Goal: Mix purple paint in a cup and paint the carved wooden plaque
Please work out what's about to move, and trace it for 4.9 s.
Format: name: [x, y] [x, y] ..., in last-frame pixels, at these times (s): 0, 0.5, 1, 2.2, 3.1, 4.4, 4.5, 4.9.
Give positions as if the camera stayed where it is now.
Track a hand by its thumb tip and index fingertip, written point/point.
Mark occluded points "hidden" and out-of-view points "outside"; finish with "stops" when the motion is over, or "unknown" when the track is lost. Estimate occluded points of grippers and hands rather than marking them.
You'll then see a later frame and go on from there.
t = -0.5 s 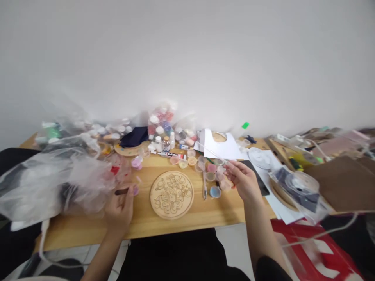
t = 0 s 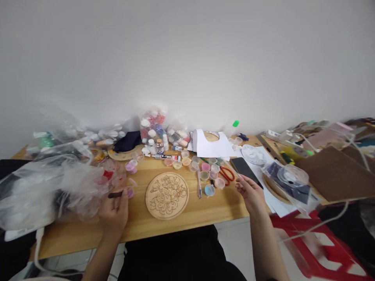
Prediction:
dark-handled stirring tool: [117, 194] [117, 196] [116, 198] [127, 190] [131, 193] stops
clear plastic dropper: [230, 172] [199, 158] [195, 157] hidden hidden hidden hidden hidden
crumpled white tissue: hidden hidden hidden hidden [152, 171] [150, 166] [149, 165] [144, 168]
right hand: [238, 177]/[238, 176] [205, 164]/[205, 164] [202, 160]/[200, 158] unknown

